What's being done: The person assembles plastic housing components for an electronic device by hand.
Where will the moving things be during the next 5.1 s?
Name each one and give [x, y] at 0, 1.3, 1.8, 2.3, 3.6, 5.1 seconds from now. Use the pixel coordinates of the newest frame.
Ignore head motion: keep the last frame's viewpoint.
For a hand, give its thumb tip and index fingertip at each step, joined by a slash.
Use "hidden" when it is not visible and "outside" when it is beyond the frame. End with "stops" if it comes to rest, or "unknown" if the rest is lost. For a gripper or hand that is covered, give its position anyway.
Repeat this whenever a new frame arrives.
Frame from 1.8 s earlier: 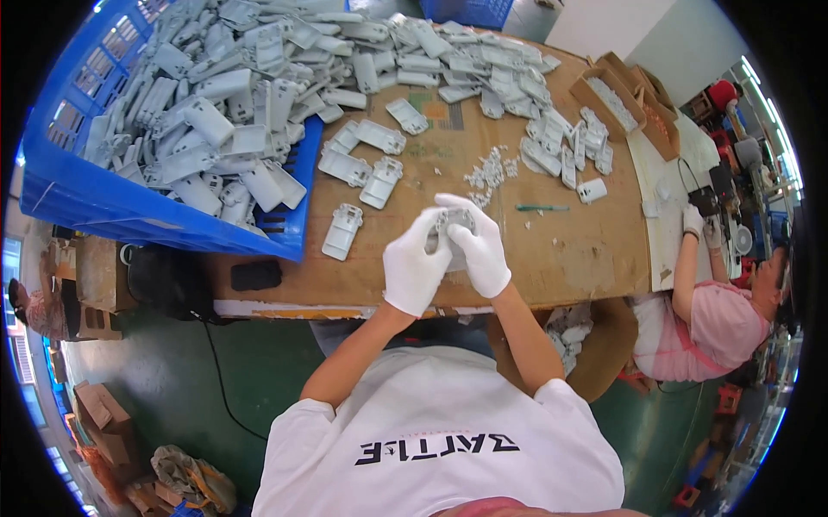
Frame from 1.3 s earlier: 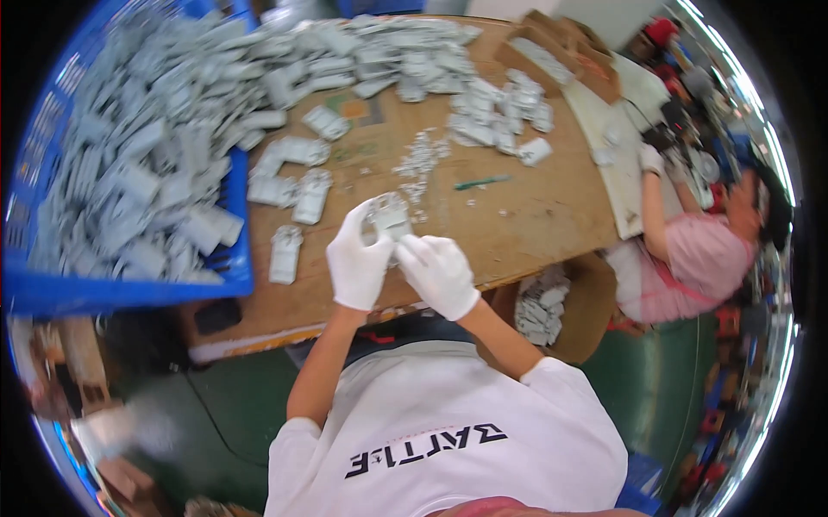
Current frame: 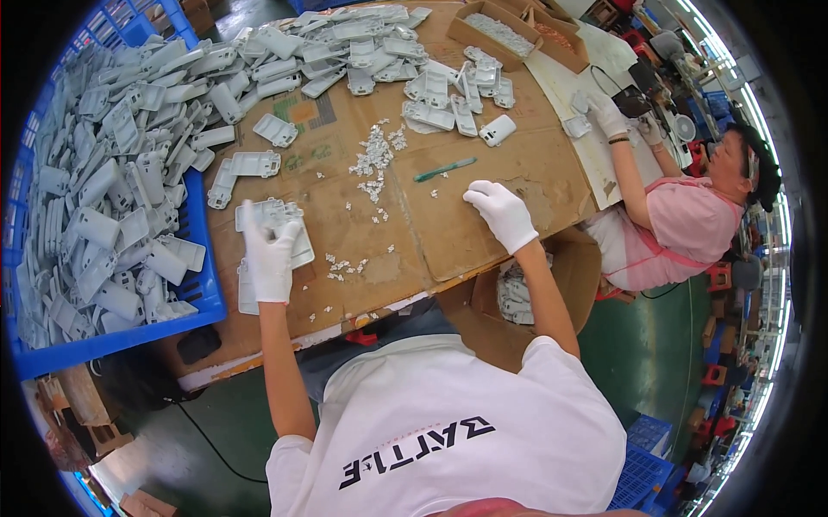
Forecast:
white plastic housing: [296, 243] [359, 246] [356, 249] [356, 245] [539, 132] hidden
white plastic housing: [265, 215] [256, 218] [256, 218] [256, 218] [258, 218] [341, 259]
left hand: [292, 222]/[248, 197] [347, 241]/[341, 218] [347, 242]/[340, 230] [350, 244]/[339, 218] [269, 235]/[249, 207] [345, 262]/[317, 221]
right hand: [476, 202]/[474, 195] [361, 233]/[346, 206] [359, 239]/[335, 217] [355, 238]/[332, 207] [538, 148]/[543, 150] [364, 242]/[359, 225]

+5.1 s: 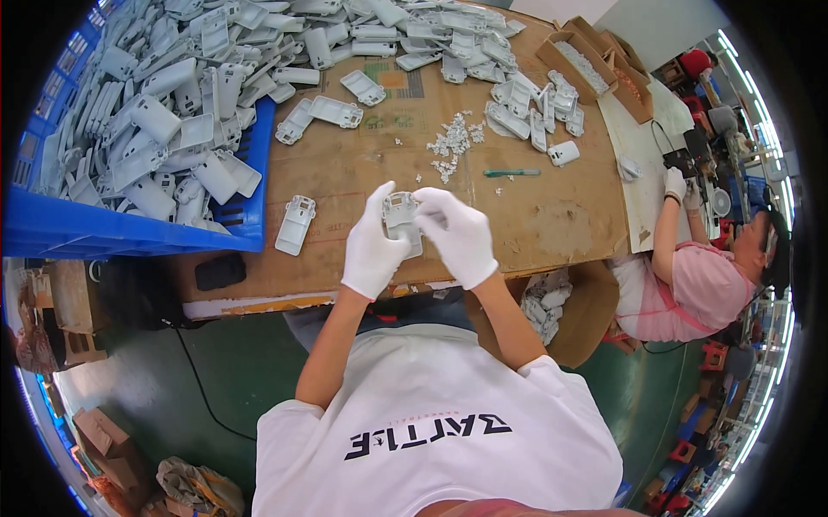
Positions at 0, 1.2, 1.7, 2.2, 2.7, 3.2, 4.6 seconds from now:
white plastic housing: [402, 224] [414, 234] [415, 230] [412, 237] [403, 236] [400, 234] [406, 231]
left hand: [400, 229]/[385, 183] [411, 227]/[410, 204] [412, 229]/[415, 207] [412, 237]/[417, 213] [399, 221]/[399, 206] [400, 228]/[402, 213] [407, 219]/[407, 207]
right hand: [427, 214]/[427, 197] [418, 220]/[411, 193] [420, 217]/[420, 186] [423, 224]/[414, 203] [411, 219]/[408, 202] [411, 220]/[409, 213] [421, 219]/[417, 203]

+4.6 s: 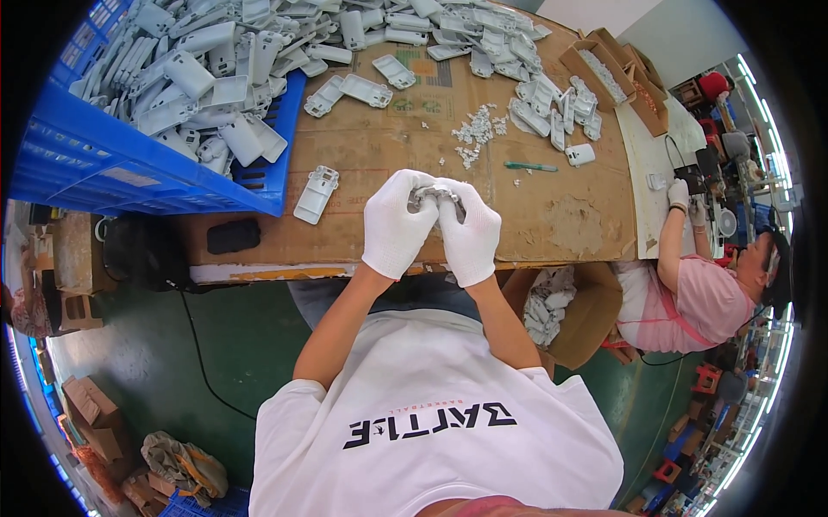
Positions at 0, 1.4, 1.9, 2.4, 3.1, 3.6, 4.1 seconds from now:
white plastic housing: [433, 203] [447, 197] [470, 201] [603, 160] [630, 184] stops
white plastic housing: [316, 195] [316, 195] [316, 195] [316, 195] [347, 182] [407, 206] [423, 213]
left hand: [429, 197]/[430, 186] [443, 202]/[445, 192] [442, 192]/[445, 187] [391, 176]/[380, 146] [343, 177]/[328, 158] [400, 204]/[393, 173] [419, 212]/[415, 179]
right hand: [443, 199]/[441, 183] [454, 205]/[459, 188] [459, 227]/[482, 193] [586, 176]/[601, 170] [462, 217]/[470, 217] [462, 208]/[463, 206] [434, 204]/[434, 199]

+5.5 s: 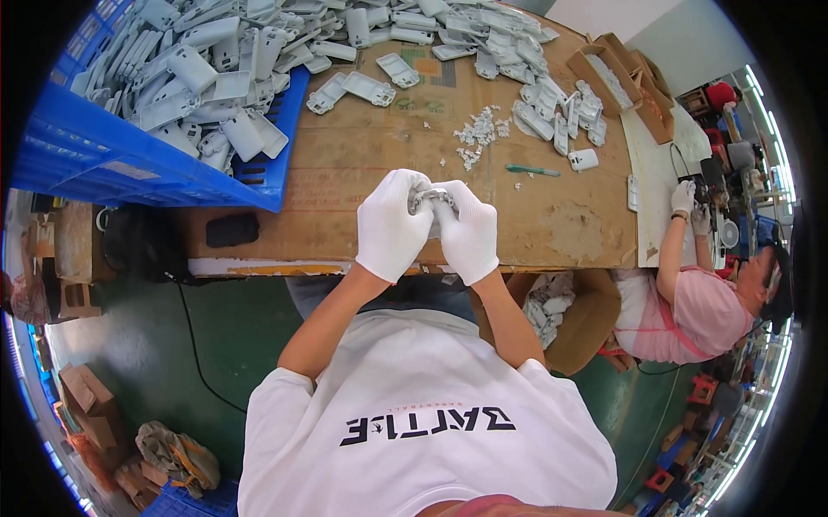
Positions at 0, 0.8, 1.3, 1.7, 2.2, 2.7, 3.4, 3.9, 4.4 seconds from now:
white plastic housing: [433, 209] [429, 212] [429, 209] [435, 207] [443, 207] [578, 181] [609, 186] [630, 191] [630, 191]
white plastic housing: [327, 92] [327, 92] [327, 92] [327, 92] [327, 92] [327, 92] [345, 148] [377, 182] [379, 200]
left hand: [420, 202]/[422, 190] [424, 199]/[429, 182] [423, 195]/[430, 180] [434, 201]/[440, 180] [435, 198]/[443, 188] [368, 128]/[365, 101] [335, 151]/[326, 141] [363, 186]/[369, 166] [374, 176]/[378, 177]
right hand: [436, 201]/[430, 190] [438, 206]/[436, 180] [438, 217]/[436, 185] [442, 218]/[450, 182] [449, 219]/[456, 186] [575, 177]/[578, 176] [528, 188]/[531, 183] [464, 192]/[462, 181] [465, 181]/[467, 181]

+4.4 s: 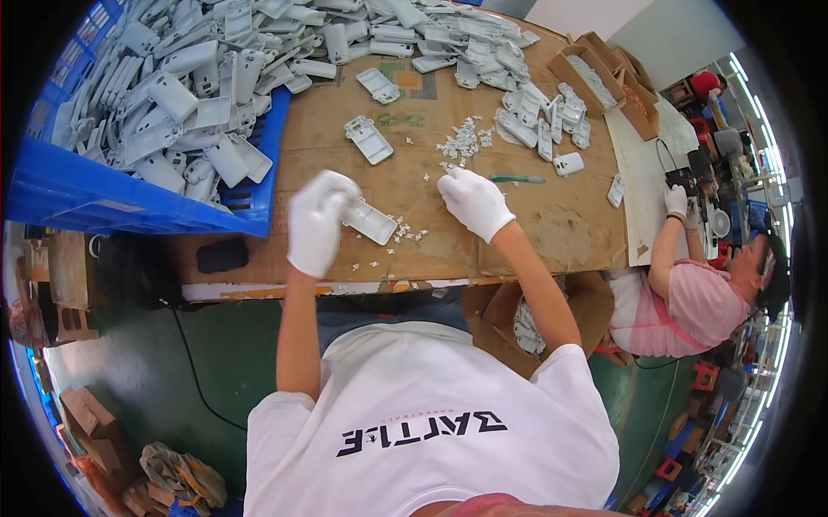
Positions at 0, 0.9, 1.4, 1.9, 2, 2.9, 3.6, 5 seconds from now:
white plastic housing: [367, 220] [367, 220] [367, 220] [367, 220] [369, 218] [385, 216] [399, 223] [406, 223]
left hand: [356, 197]/[361, 197] [466, 214]/[469, 212] [470, 255]/[472, 251] [390, 233]/[376, 222] [366, 223]/[338, 210] [379, 219]/[381, 182] [394, 222]/[398, 194] [402, 211]/[403, 197]
right hand: [449, 193]/[451, 193] [462, 155]/[464, 149] [434, 153]/[425, 149] [391, 191]/[387, 185] [387, 196]/[385, 190] [386, 199]/[386, 175] [405, 216]/[396, 185] [423, 220]/[416, 188]

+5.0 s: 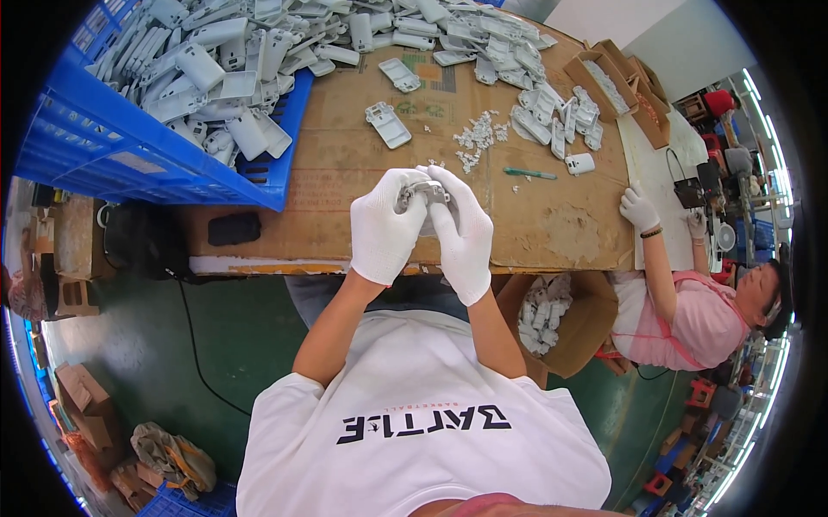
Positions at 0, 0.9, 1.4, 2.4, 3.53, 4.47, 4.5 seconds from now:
white plastic housing: [423, 204] [430, 209] [432, 207] [456, 206] [598, 171] hidden hidden
white plastic housing: [388, 125] [388, 125] [388, 125] [388, 125] [392, 123] [399, 192] [402, 192]
left hand: [420, 192]/[422, 179] [423, 204]/[430, 181] [428, 201]/[434, 188] [441, 213]/[451, 180] [401, 119]/[380, 108] [397, 190]/[385, 151] [398, 192]/[387, 154]
right hand: [440, 202]/[436, 171] [436, 211]/[443, 183] [434, 215]/[444, 188] [453, 201]/[443, 192] [585, 184]/[601, 175] [449, 171]/[448, 168] [449, 170]/[449, 167]

